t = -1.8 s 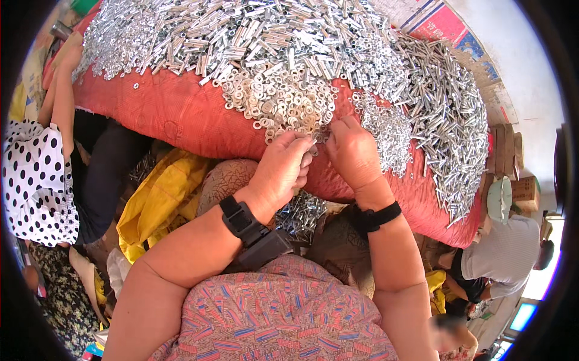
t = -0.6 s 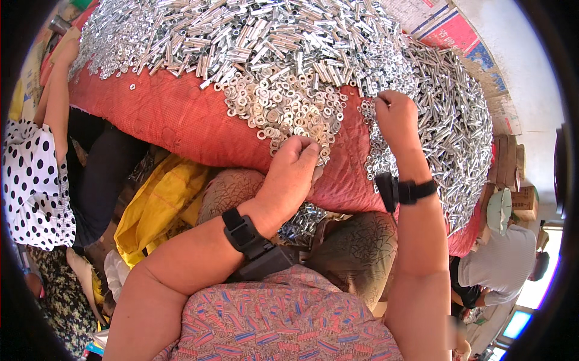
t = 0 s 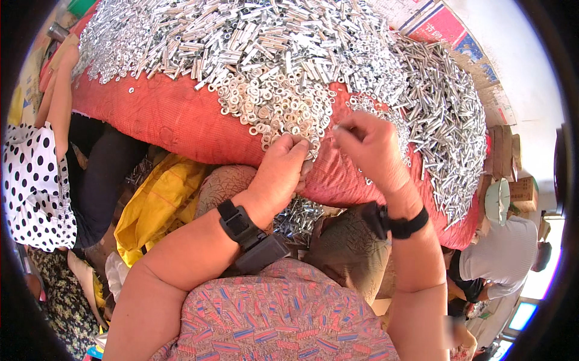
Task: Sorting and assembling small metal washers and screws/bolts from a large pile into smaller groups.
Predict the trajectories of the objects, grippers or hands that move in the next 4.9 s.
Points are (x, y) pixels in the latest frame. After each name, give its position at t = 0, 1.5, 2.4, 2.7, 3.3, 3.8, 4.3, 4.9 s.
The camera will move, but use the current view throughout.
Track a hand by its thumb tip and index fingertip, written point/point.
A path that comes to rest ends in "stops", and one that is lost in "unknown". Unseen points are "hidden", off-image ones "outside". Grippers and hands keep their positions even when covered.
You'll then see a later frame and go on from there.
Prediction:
silver sleeve anchor bolt: (310, 155) (331, 188) hidden hidden hidden hidden hidden hidden
small hex nut: (336, 128) (337, 189) hidden hidden hidden hidden hidden hidden
silver anchor sleeve: hidden hidden hidden (284, 62) (324, 152) (313, 156) (298, 151) (294, 147)
steel bolt: hidden hidden (438, 172) (403, 161) (329, 175) (321, 173) hidden hidden
left hand: (309, 142)/(312, 148) (331, 176)/(332, 166) (292, 67)/(283, 59) (291, 70)/(284, 68) (324, 164)/(321, 161) (319, 160)/(318, 163) (296, 139)/(309, 146) (293, 139)/(302, 143)
right hand: (340, 132)/(342, 131) (344, 175)/(338, 181) (435, 169)/(438, 169) (398, 166)/(400, 162) (332, 187)/(333, 178) (363, 152)/(365, 147) (366, 143)/(368, 145) (362, 145)/(366, 146)

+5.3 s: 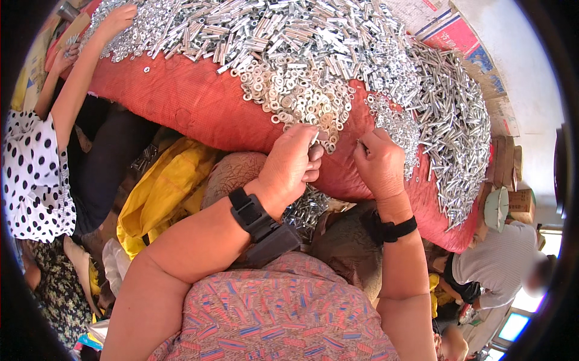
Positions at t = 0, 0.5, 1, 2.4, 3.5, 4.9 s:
silver anchor sleeve: (314, 139) (313, 138) (317, 141) (329, 149) (341, 164) (342, 174)
left hand: (312, 130)/(320, 137) (313, 127)/(319, 135) (317, 131)/(323, 140) (336, 143)/(337, 147) (343, 152)/(347, 153) (348, 159)/(351, 148)
right hand: (361, 145)/(363, 147) (336, 151)/(339, 152) (333, 147)/(337, 148) (355, 146)/(353, 149) (360, 179)/(358, 164) (354, 183)/(355, 173)

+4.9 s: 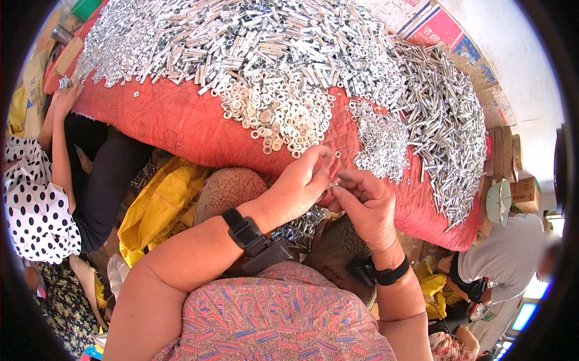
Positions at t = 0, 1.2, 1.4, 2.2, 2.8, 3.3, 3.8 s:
silver anchor sleeve: (326, 183) (329, 190) (331, 194) hidden hidden hidden hidden
silver sleeve anchor bolt: hidden hidden hidden hidden hidden (319, 121) (322, 139)
silver metal tube: hidden hidden hidden hidden (347, 143) (353, 143) (361, 143)
left hand: (330, 169)/(334, 157) (329, 173)/(334, 156) (332, 181)/(337, 161) (307, 100)/(299, 88) (305, 93)/(295, 91) (318, 129)/(320, 127) (319, 147)/(322, 139)
right hand: (337, 192)/(337, 182) (359, 182)/(346, 192) (351, 185)/(345, 190) (412, 166)/(413, 162) (411, 147)/(411, 141) (328, 145)/(329, 141) (366, 150)/(362, 134)

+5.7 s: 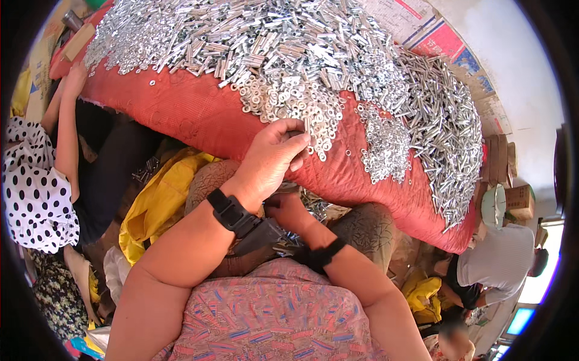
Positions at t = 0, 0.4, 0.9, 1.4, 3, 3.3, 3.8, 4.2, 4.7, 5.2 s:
silver sleeve anchor bolt: (307, 128) (323, 137) (335, 141) (338, 142) (314, 151) (305, 138) (317, 144) (330, 151) (330, 157) (334, 153)
left hand: (309, 136)/(311, 133) (326, 145)/(324, 142) (337, 150)/(336, 149) (340, 150)/(340, 146) (310, 140)/(311, 141) (304, 132)/(305, 137) (316, 134)/(316, 141) (329, 147)/(327, 149) (332, 143)/(333, 147) (330, 139)/(332, 142)
right hand: (271, 204)/(270, 199) (373, 155)/(371, 152) (417, 132)/(415, 129) (418, 139)/(417, 137) (348, 156)/(350, 155) (333, 157)/(337, 159) (327, 163)/(330, 163) (338, 153)/(336, 149) (339, 159)/(339, 152) (387, 108)/(389, 109)

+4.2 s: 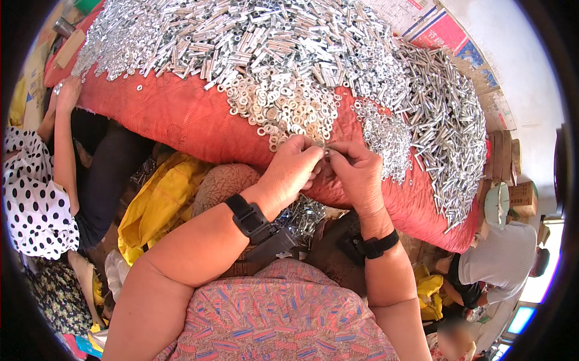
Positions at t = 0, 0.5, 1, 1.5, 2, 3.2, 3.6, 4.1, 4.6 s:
silver sleeve anchor bolt: (323, 153) (323, 160) (327, 155) (324, 153) (325, 164) (333, 179) (331, 181) (334, 181) (334, 177)
small hex nut: hidden hidden hidden (370, 117) (332, 162) (342, 176) (338, 180) (340, 178) (342, 176)
left hand: (321, 150)/(319, 151) (324, 145)/(326, 149) (323, 140)/(325, 143) (321, 141)/(324, 145) (326, 151)/(329, 154) (336, 162)/(338, 166) (339, 163)/(339, 167) (337, 164)/(338, 164) (339, 159)/(339, 160)
right hand: (332, 155)/(329, 151) (332, 161)/(332, 154) (385, 104)/(387, 105) (374, 119)/(374, 117) (338, 172)/(340, 169) (343, 181)/(339, 173) (342, 185)/(342, 183) (343, 177)/(345, 185) (342, 179)/(341, 172)

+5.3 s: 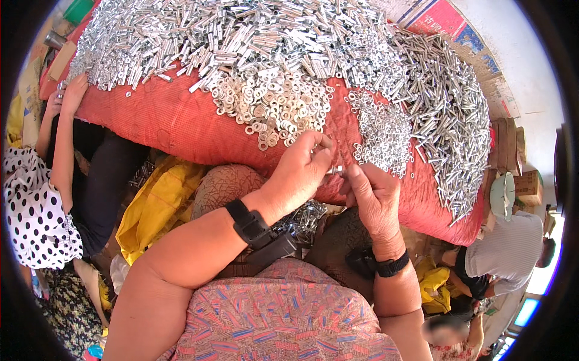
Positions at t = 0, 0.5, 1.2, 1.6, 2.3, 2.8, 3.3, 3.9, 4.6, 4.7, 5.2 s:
silver sleeve anchor bolt: (333, 171) (331, 174) (332, 173) (332, 171) (339, 179) (340, 185) (340, 189) (340, 183) (342, 179) stops
small hex nut: (341, 170) (336, 174) (347, 166) (353, 161) (352, 162) (345, 162) (342, 164) (350, 162) (346, 158) stops
left hand: (331, 151)/(334, 148) (331, 152)/(333, 148) (330, 154)/(332, 153) (332, 152)/(334, 151) (343, 157)/(343, 157) (342, 164)/(340, 161) (336, 169)/(337, 165) (336, 164)/(336, 163) (346, 159)/(345, 161) stops
right hand: (353, 167)/(342, 175) (341, 180)/(340, 172) (347, 173)/(347, 164) (358, 163)/(352, 154) (360, 162)/(351, 153) (351, 163)/(347, 158) (348, 163)/(345, 164) (357, 157)/(351, 160) (353, 160)/(350, 156) stops

